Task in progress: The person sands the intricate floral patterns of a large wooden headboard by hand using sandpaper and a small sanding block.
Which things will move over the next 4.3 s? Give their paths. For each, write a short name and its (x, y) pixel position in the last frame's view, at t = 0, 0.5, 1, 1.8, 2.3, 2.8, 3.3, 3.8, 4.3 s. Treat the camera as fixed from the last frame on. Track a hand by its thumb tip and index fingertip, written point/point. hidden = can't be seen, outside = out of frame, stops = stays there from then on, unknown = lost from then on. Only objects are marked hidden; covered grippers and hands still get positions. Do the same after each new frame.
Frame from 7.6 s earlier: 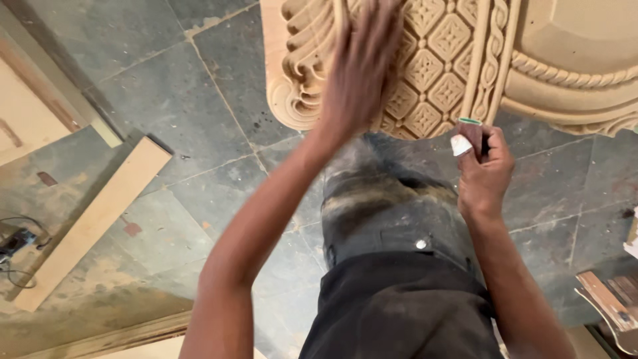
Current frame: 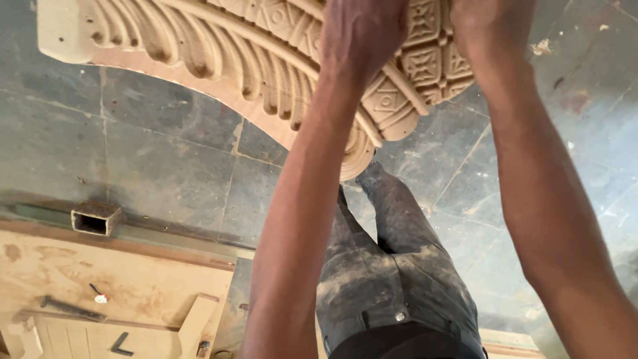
small brown sanding block with green edge: hidden hidden (485, 27) (399, 137) (400, 86) hidden hidden hidden hidden
left hand: outside outside outside (415, 124)/(399, 124) (410, 83)/(398, 77) (401, 69)/(394, 75) (408, 66)/(405, 63) (398, 60)/(397, 63) (401, 34)/(397, 43)

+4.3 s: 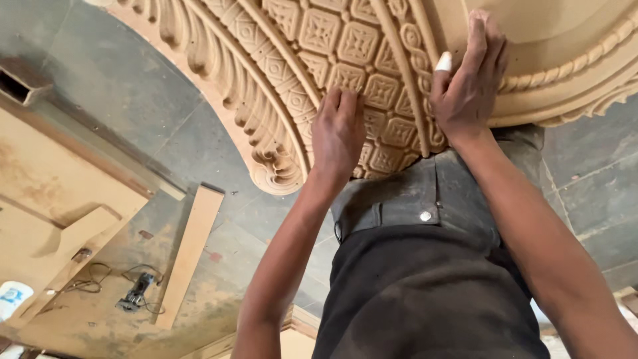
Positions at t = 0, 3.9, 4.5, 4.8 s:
small brown sanding block with green edge: hidden (340, 108) (346, 83) (348, 71)
left hand: (364, 95)/(359, 101) (345, 95)/(341, 93) (352, 61)/(349, 66) (352, 66)/(351, 65)
right hand: (452, 59)/(478, 21) (453, 2)/outside (449, 12)/outside (446, 8)/outside

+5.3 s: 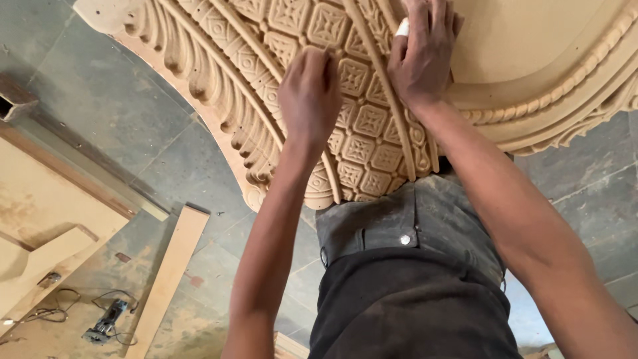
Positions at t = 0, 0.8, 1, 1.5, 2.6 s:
left hand: (330, 60)/(326, 73) (342, 38)/(341, 39) (335, 40)/(335, 44) (307, 75)/(308, 87) (296, 56)/(297, 53)
right hand: (409, 35)/outside (404, 40)/(406, 10) (406, 32)/(408, 0) (405, 40)/(409, 13) (397, 39)/(400, 5)

